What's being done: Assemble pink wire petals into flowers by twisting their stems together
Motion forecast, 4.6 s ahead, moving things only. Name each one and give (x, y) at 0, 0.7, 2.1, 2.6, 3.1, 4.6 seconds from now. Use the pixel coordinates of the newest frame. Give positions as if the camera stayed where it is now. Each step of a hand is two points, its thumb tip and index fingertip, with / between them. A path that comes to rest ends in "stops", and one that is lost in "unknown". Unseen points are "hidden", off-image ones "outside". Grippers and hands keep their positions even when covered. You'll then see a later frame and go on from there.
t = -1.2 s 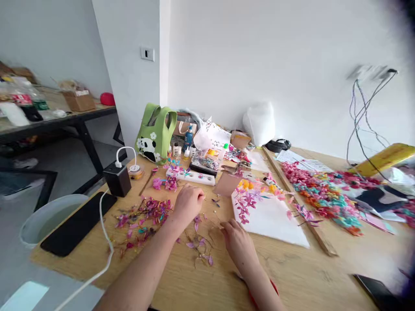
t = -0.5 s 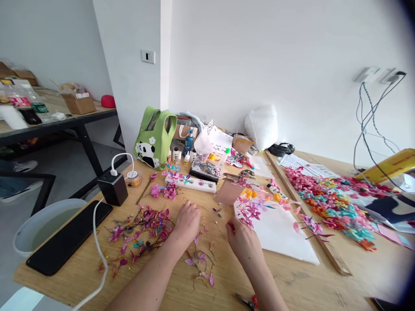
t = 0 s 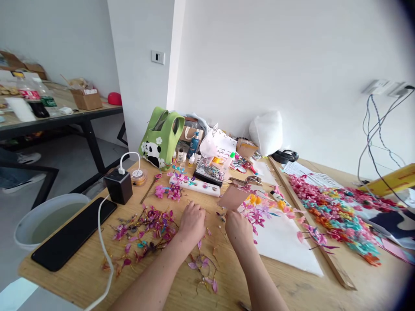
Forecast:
thin gold wire: hidden hidden (209, 206) (211, 209) (211, 211) (219, 218)
left hand: (204, 217)/(205, 219) (204, 214)/(205, 217) (208, 206)/(211, 208) (212, 208)/(209, 207) (213, 210)/(210, 207) (220, 221)/(218, 219)
right hand: (233, 220)/(228, 222) (225, 208)/(223, 210) (213, 205)/(212, 209) (215, 210)/(211, 209) (224, 230)/(224, 230) (226, 223)/(225, 222)

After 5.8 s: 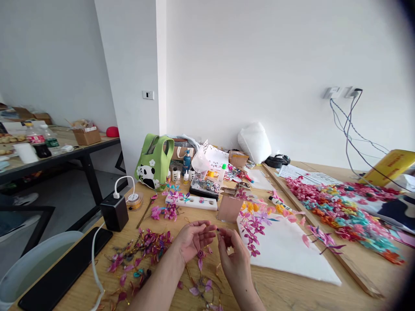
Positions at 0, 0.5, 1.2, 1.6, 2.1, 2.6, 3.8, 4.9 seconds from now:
thin gold wire: (216, 228) (218, 230) (214, 228) (211, 227) (209, 224) (212, 225) (206, 220) (210, 228)
left hand: (207, 226)/(210, 223) (209, 229)/(212, 224) (207, 234)/(210, 226) (214, 226)/(208, 229) (211, 221)/(211, 228) (214, 224)/(212, 228) (207, 216)/(207, 223) (214, 228)/(206, 231)
right hand: (221, 237)/(218, 232) (221, 238)/(218, 232) (221, 235)/(221, 232) (218, 234)/(219, 228) (217, 234)/(216, 237) (219, 233)/(218, 242) (219, 233)/(220, 244) (227, 228)/(217, 227)

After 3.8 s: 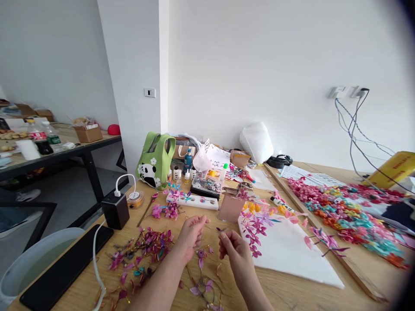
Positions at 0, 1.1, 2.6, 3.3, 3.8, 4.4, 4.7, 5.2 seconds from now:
thin gold wire: (208, 220) (211, 228) (214, 232) (213, 230) (211, 229) (209, 227) (209, 228) (197, 220)
left hand: (208, 216)/(209, 223) (216, 228)/(208, 231) (214, 231)/(210, 235) (213, 230)/(210, 233) (214, 229)/(207, 233) (211, 225)/(203, 231) (210, 228)/(205, 232) (195, 214)/(196, 217)
right hand: (221, 233)/(221, 244) (229, 228)/(219, 227) (218, 233)/(217, 242) (219, 233)/(219, 243) (220, 238)/(217, 243) (226, 229)/(217, 237) (214, 235)/(217, 246) (228, 246)/(225, 253)

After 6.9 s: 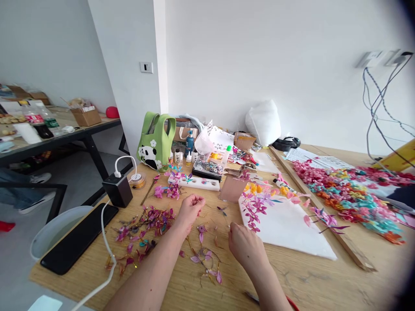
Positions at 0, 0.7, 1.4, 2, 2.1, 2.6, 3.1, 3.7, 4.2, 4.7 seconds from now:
thin gold wire: (206, 203) (204, 222) hidden hidden hidden hidden hidden hidden hidden hidden
left hand: (208, 201)/(205, 202) (207, 229)/(202, 225) (197, 226)/(197, 225) (198, 228)/(197, 228) (203, 228)/(198, 227) (208, 194)/(204, 193) (206, 183)/(211, 190) (207, 201)/(220, 205) (193, 196)/(196, 198) (200, 209)/(203, 204)
right hand: (234, 232)/(232, 236) (229, 224)/(230, 231) (227, 222)/(229, 230) (226, 222)/(227, 230) (226, 222)/(227, 230) (226, 221)/(225, 229) (227, 217)/(222, 219) (215, 222)/(209, 224) (227, 226)/(222, 232) (221, 218)/(221, 223)

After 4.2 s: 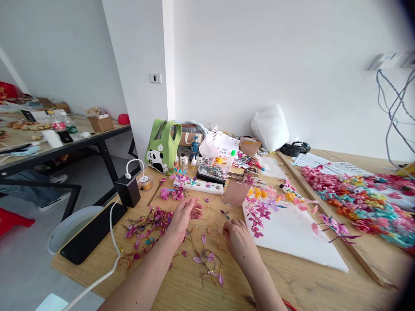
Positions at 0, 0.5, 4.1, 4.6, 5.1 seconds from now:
turquoise glasses case: hidden hidden (164, 145) (164, 142) (176, 142)
left hand: (196, 198)/(200, 200) (203, 211)/(206, 207) unknown
right hand: (230, 230)/(225, 236) (224, 222)/(224, 226) (156, 144)/(156, 142) (162, 140)/(159, 135) (177, 142)/(169, 131)

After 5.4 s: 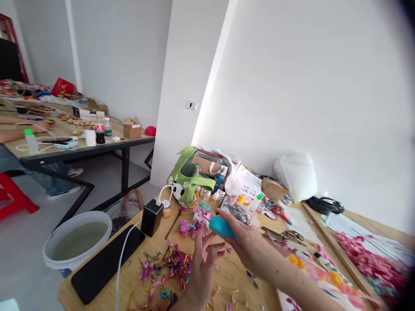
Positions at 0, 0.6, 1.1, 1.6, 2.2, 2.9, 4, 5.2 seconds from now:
turquoise glasses case: (222, 228) (241, 261) (232, 260) (224, 251) (235, 259) (233, 262) (234, 258) (222, 250)
folded eyeglasses: hidden hidden hidden hidden (238, 263) (233, 265) (269, 271) outside
left hand: (211, 246)/(206, 224) (217, 244)/(223, 236) (225, 252)/(223, 238) (226, 253)/(222, 242) (227, 258)/(227, 237) (227, 260)/(218, 234) (227, 255)/(216, 231) (227, 258)/(216, 241)
right hand: (228, 239)/(217, 210) (254, 252)/(241, 245) (247, 257)/(239, 254) (233, 267)/(228, 249) (249, 246)/(244, 249) (242, 249)/(246, 255) (284, 270)/(274, 264) outside

